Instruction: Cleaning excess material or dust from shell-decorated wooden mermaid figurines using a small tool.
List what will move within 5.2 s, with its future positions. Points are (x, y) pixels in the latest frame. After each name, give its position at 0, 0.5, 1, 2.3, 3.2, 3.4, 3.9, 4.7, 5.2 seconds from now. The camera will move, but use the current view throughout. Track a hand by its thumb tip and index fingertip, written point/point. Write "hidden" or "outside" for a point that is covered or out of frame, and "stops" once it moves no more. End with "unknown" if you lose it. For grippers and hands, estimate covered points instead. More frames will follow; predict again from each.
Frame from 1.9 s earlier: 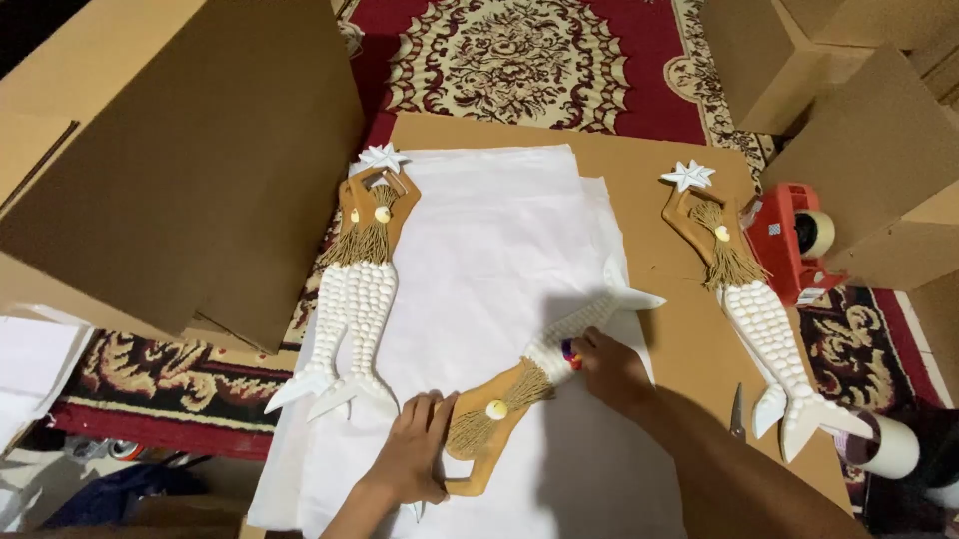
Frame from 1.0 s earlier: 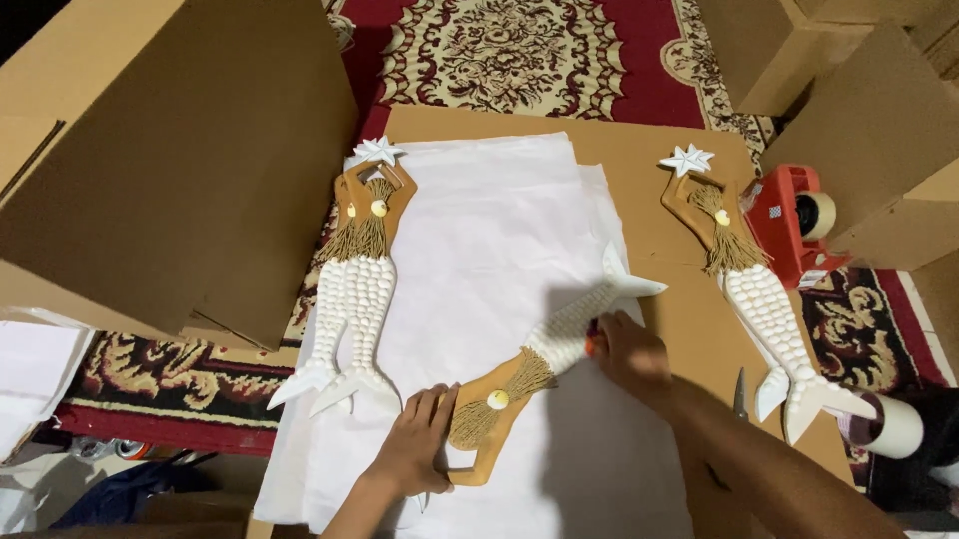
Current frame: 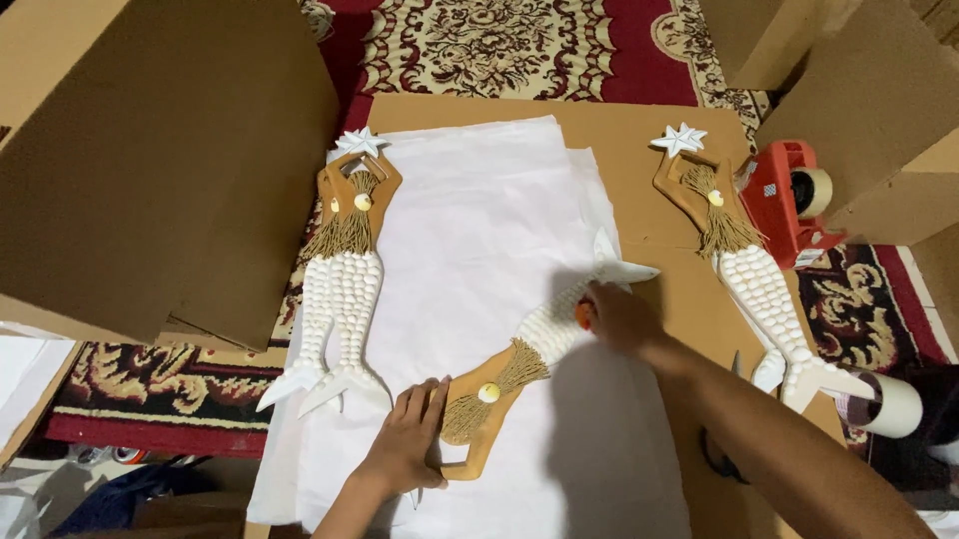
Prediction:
small multicolored cloth: (584, 313) (579, 348) (545, 327) (540, 315) (544, 343) (539, 335) (558, 365) (549, 345) (563, 376)
right hand: (591, 314)/(592, 312) (589, 359)/(588, 358) (565, 347)/(554, 319) (558, 346)/(562, 344) (549, 326)/(541, 326) (537, 336)/(535, 322) (560, 371)/(569, 369) (564, 353)/(541, 328) (573, 389)/(563, 372)

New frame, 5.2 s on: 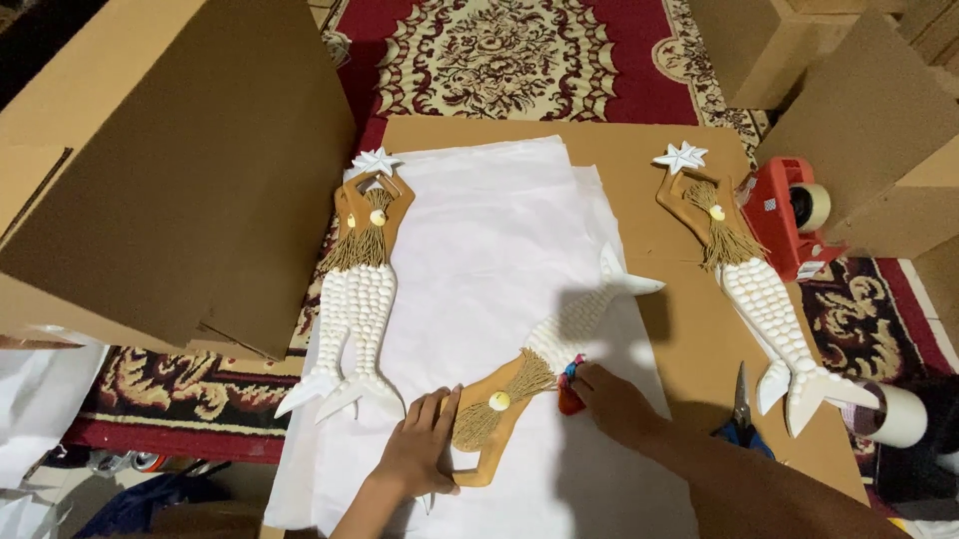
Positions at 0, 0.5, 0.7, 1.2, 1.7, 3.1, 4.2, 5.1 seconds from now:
small multicolored cloth: (571, 385) (568, 317) (570, 321) (572, 340) (569, 358) (559, 341) (542, 344) (551, 345)
right hand: (581, 397)/(571, 381) (565, 352)/(541, 321) (586, 365)/(552, 331) (584, 372)/(562, 351) (586, 363)/(586, 375) (552, 349)/(561, 357) (554, 342)/(554, 343) (557, 345)/(560, 346)

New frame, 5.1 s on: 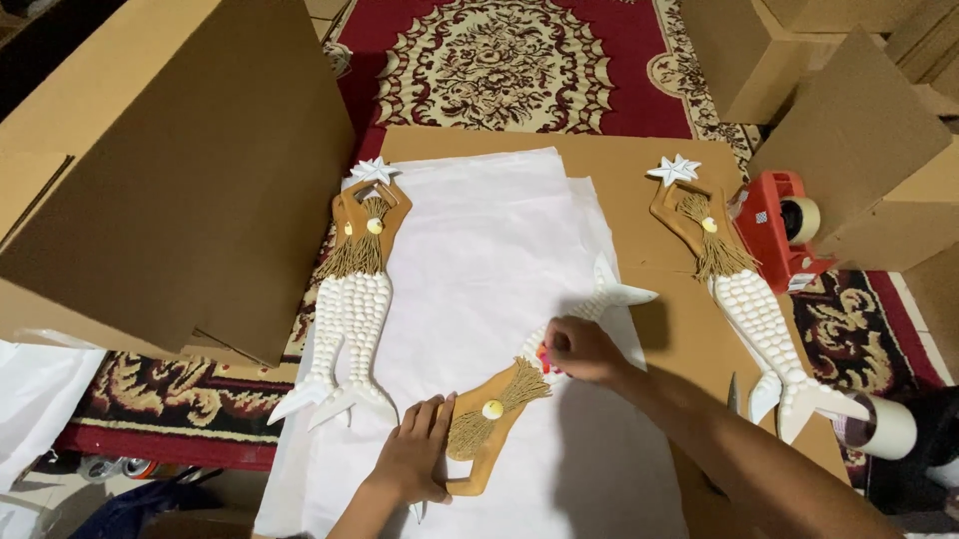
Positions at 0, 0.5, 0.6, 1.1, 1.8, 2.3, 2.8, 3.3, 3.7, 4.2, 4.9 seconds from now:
small multicolored cloth: (547, 355) (534, 348) (537, 353) (551, 368) (541, 331) (559, 358) (562, 371) (541, 347) (557, 357) (565, 370) (538, 375)
left hand: (449, 505)/(449, 396) (449, 505)/(449, 397) (447, 505)/(449, 398) (449, 505)/(450, 396) (449, 506)/(450, 396) (449, 505)/(450, 396) (450, 508)/(451, 397) (452, 506)/(451, 397) (448, 507)/(455, 399) (502, 503)/(463, 394) (466, 481)/(441, 390)
right hand: (552, 355)/(556, 356) (543, 363)/(529, 344) (561, 371)/(536, 350) (553, 352)/(577, 375) (552, 351)/(538, 328) (583, 372)/(563, 367) (567, 368)/(576, 366) (549, 359)/(545, 351) (561, 358)/(561, 356) (574, 383)/(567, 371) (554, 371)/(544, 374)

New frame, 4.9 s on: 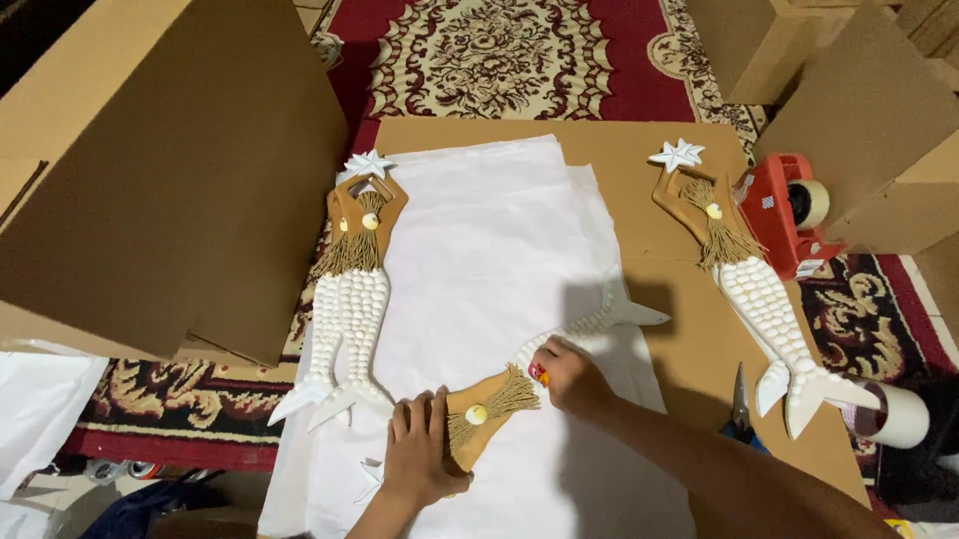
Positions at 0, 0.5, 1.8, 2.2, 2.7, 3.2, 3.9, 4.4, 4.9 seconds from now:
small multicolored cloth: (538, 371) (548, 391) (546, 387) (535, 368) (560, 405) (549, 343) (572, 388) (555, 341) (577, 366)
right hand: (555, 367)/(544, 370) (575, 394)/(561, 400) (546, 383)/(548, 395) (552, 374)/(537, 368) (581, 415)/(568, 412) (569, 350)/(553, 343) (589, 395)/(585, 396) (574, 347)/(558, 344) (592, 377)/(589, 372)

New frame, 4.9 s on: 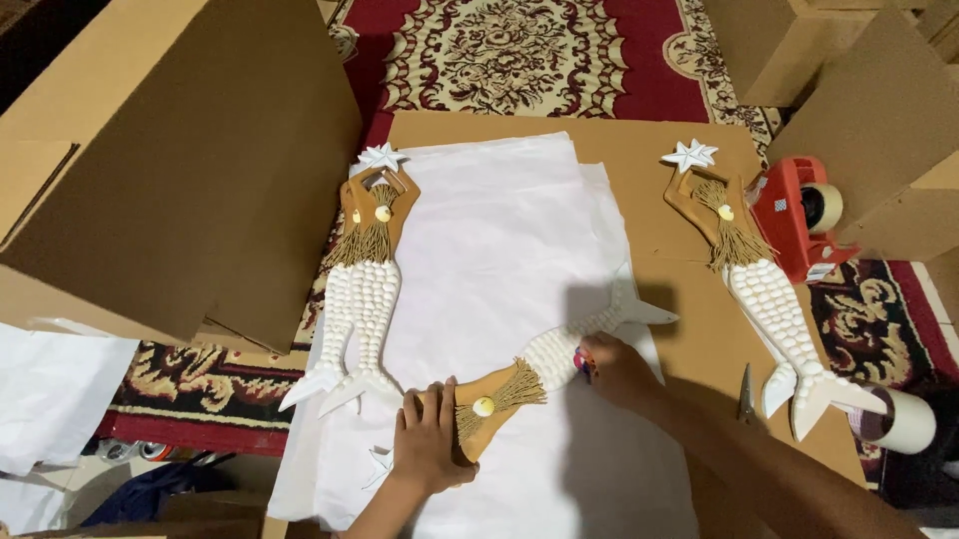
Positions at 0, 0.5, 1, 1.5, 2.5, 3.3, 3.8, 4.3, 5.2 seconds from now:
small multicolored cloth: (584, 362) (576, 327) (573, 348) (597, 368) (600, 371) (599, 358) (597, 303) (606, 341) (611, 325)
right hand: (599, 373)/(597, 368) (593, 334)/(577, 337) (576, 357)/(578, 350) (613, 376)/(600, 378) (608, 372)/(597, 380) (601, 360)/(600, 366) (607, 313)/(602, 305) (616, 349)/(612, 352) (625, 329)/(614, 332)

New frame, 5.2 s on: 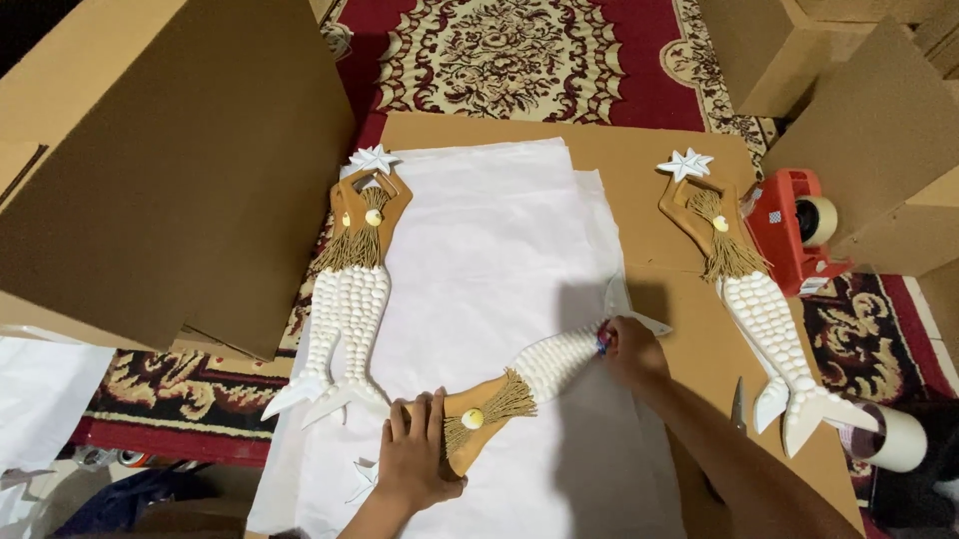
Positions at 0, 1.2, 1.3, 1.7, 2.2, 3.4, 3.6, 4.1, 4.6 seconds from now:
wooden mermaid figurine with white shell tail: (520, 389) (519, 389) (518, 390) (496, 405) (497, 407) (477, 424) stops
small multicolored cloth: (605, 338) (605, 359) (610, 362) (574, 360) (606, 343) (596, 355) (611, 358) (627, 365) (590, 348)
left hand: (465, 482)/(436, 390) (463, 484)/(435, 391) (460, 486)/(434, 392) (436, 503)/(411, 410) (438, 499)/(412, 413) (434, 488)/(416, 427) (431, 494)/(419, 423) (433, 485)/(417, 426) (430, 504)/(417, 431)
right hand: (619, 343)/(608, 346) (617, 363)/(609, 361) (620, 370)/(607, 364) (599, 371)/(589, 370) (610, 341)/(598, 333) (605, 359)/(594, 355) (619, 363)/(611, 355) (632, 372)/(621, 357) (597, 354)/(583, 341)

